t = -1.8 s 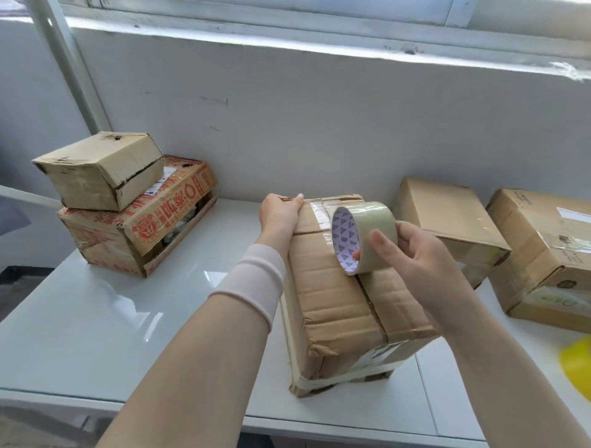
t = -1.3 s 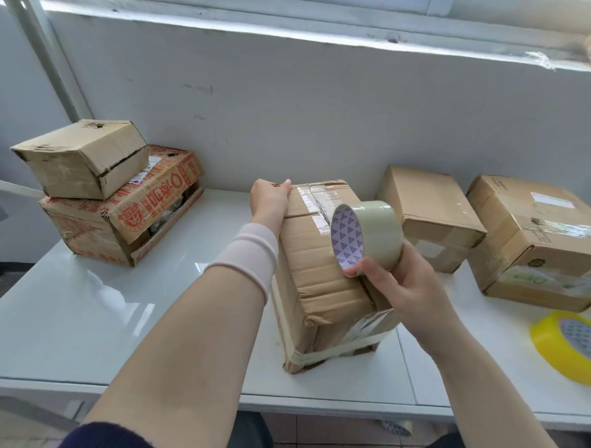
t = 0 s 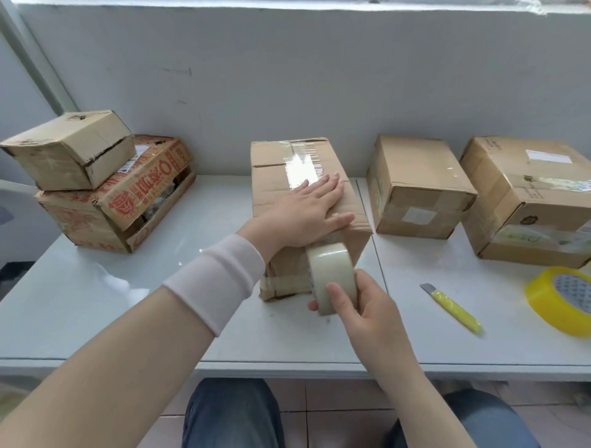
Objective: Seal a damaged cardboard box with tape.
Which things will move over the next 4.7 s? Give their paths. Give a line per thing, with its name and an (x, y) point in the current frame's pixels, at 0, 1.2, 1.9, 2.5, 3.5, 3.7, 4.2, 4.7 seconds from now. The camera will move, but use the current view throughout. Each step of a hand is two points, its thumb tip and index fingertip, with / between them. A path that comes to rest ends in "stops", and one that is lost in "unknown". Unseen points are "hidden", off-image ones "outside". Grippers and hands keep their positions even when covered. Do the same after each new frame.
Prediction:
clear packing tape roll: (331, 277) (333, 317) (334, 326) stops
yellow utility knife: (452, 309) (441, 305) (347, 258) (338, 253) (341, 250) (345, 255) (343, 259) (340, 259)
left hand: (346, 211)/(340, 176) (312, 261)/(311, 261) (309, 261)/(316, 273) stops
right hand: (330, 285)/(324, 287) (449, 311)/(455, 306) (341, 261)/(337, 253) (341, 257)/(337, 249) (336, 250)/(334, 245) (337, 258)/(333, 251) (336, 264)/(334, 254) (338, 264)/(335, 254)

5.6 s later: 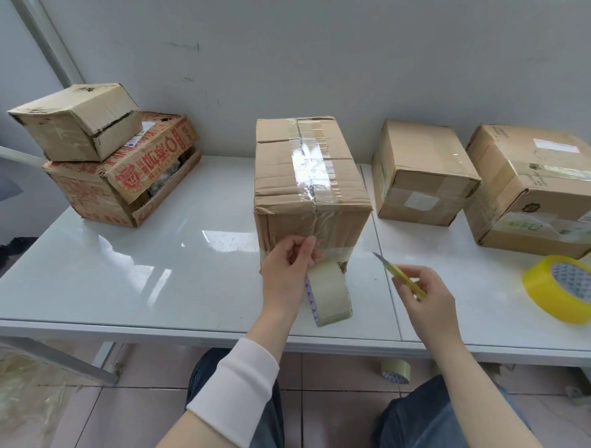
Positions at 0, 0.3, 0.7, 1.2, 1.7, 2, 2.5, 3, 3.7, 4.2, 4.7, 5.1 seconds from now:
large creased brown cardboard box: (308, 189) (308, 189) (308, 189) (308, 189) (308, 189) (308, 189) (308, 189) (308, 189) (306, 192) (315, 206) (328, 247) (325, 240)
clear packing tape roll: (328, 293) (330, 297) (329, 298) (328, 314) (308, 311) (276, 287) (156, 253) (150, 253) (175, 266) stops
yellow utility knife: (401, 276) (346, 232) (343, 233) (346, 233) (318, 243) (276, 223) (161, 197) (172, 239) (195, 241) stops
left hand: (310, 236)/(317, 247) (310, 238)/(316, 248) (310, 237)/(315, 249) (310, 256)/(316, 268) (308, 253)/(312, 262) (288, 255)/(278, 237) (151, 249)/(159, 244) (152, 242)/(150, 242) (320, 219)/(310, 187) (347, 233)/(336, 210) (323, 173)/(327, 148) (276, 173)/(276, 153)
right hand: (391, 277)/(390, 269) (336, 235)/(337, 225) (337, 234)/(334, 228) (342, 233)/(342, 228) (307, 250)/(305, 232) (272, 224)/(275, 218) (169, 194)/(170, 191) (250, 189)/(252, 188) (321, 207)/(323, 185) (357, 228)/(347, 192) (350, 199)/(366, 168) (370, 211)/(367, 180)

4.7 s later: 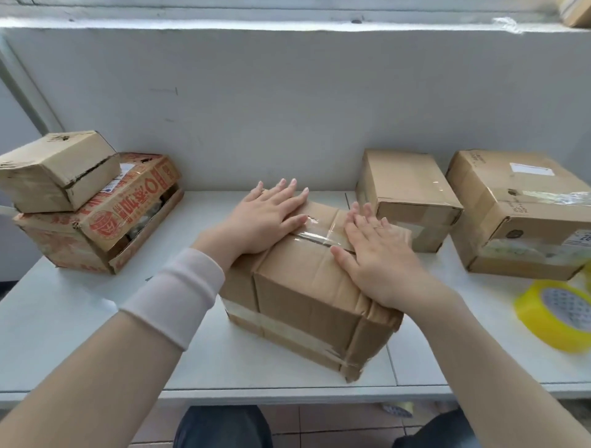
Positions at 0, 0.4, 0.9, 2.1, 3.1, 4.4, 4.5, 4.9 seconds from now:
large creased brown cardboard box: (314, 286) (310, 281) (317, 268) (400, 322) (342, 291) (349, 271) (351, 274) (348, 263)
left hand: (303, 213)/(306, 187) (255, 217)/(255, 195) (261, 180)/(255, 181) (326, 218)/(337, 195) (268, 245)/(300, 260) (286, 291)/(290, 266) (279, 293)/(283, 273) (271, 264)/(286, 260)
right hand: (331, 242)/(346, 207) (351, 257)/(347, 221) (382, 240)/(375, 228) (536, 272)/(489, 236) (421, 257)/(378, 256) (450, 279)/(438, 269) (445, 275)/(464, 256) (429, 264)/(432, 255)

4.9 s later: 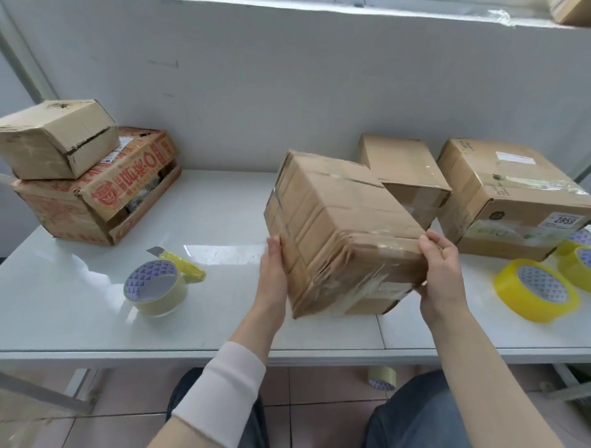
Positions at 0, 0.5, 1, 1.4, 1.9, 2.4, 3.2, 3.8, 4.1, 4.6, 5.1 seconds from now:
large creased brown cardboard box: (344, 236) (355, 241) (360, 244) (361, 243) (347, 221) (354, 220) (574, 132) (536, 151) (533, 151) (528, 137) (528, 137)
left hand: (272, 234)/(285, 233) (337, 213)/(328, 190) (353, 186)/(351, 164) (334, 203)/(306, 209) (294, 221)/(314, 215) (278, 237)/(295, 216) (554, 62)/(560, 98) (524, 83)/(519, 116) (524, 80)/(513, 120) (408, 137)/(397, 109) (87, 168)/(73, 148)
right hand: (419, 236)/(422, 228) (439, 227)/(433, 206) (361, 224)/(373, 195) (452, 237)/(433, 238) (427, 257)/(409, 246) (443, 272)/(410, 261) outside outside outside (487, 134)/(511, 99) (185, 204)/(194, 186)

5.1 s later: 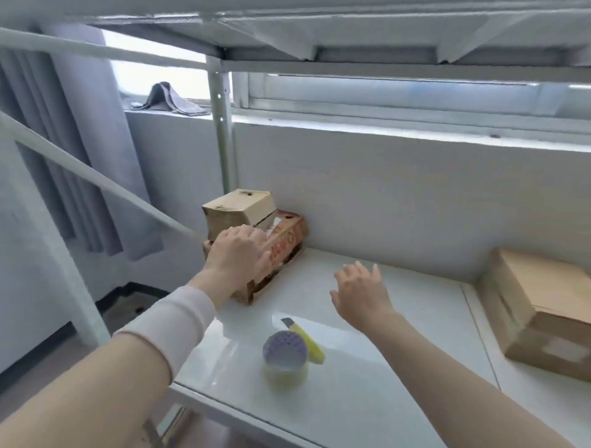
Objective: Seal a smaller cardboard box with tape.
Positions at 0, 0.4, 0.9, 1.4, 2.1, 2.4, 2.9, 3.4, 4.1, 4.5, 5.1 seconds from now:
small tan cardboard box with a tear: (240, 212) (240, 212) (250, 217) (335, 236) (461, 395) (460, 411) (458, 412) (461, 412) (466, 414) stops
left hand: (272, 247)/(264, 230) (253, 215)/(216, 191) (255, 211)/(223, 200) (334, 238)/(314, 222) (439, 381)/(424, 365) (436, 392)/(421, 376) (450, 349)/(429, 340) (446, 353)/(434, 346) (445, 351)/(430, 347) (364, 309)/(359, 297) (312, 355)/(291, 355)
right hand: (329, 288)/(336, 272) (282, 264)/(287, 251) (281, 246)/(287, 236) (355, 243)/(358, 236) (505, 412)/(473, 391) (497, 425)/(475, 405) (473, 357)/(479, 355) (465, 371)/(479, 359) (459, 377)/(463, 368) (435, 330)/(445, 309) (309, 341)/(309, 342)

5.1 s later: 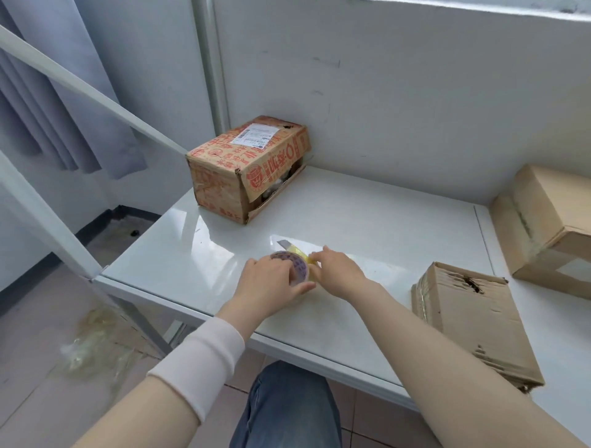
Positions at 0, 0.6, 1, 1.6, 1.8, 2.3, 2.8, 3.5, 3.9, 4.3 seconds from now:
clear packing tape roll: (288, 272) (321, 273) (358, 301) (362, 303) (353, 294) (360, 279) (460, 266) (565, 315) (584, 327) (545, 310)
yellow utility knife: (298, 253) (335, 246) (370, 267) (376, 265) (372, 265) (385, 261) (546, 272) outside stops
left hand: (314, 275)/(291, 275) (312, 264)/(308, 258) (359, 278)/(363, 266) (366, 268)/(366, 270) (363, 270)/(360, 273) (372, 254)/(369, 255) (459, 227)/(461, 240) (546, 253)/(552, 267) outside (590, 222)/outside
right hand: (311, 261)/(310, 262) (334, 245)/(331, 245) (368, 264)/(364, 261) (373, 264)/(371, 262) (370, 265)/(370, 265) (377, 253)/(372, 246) (532, 262)/(527, 262) outside/(562, 327) (570, 330)/(578, 349) (526, 326)/(521, 323)

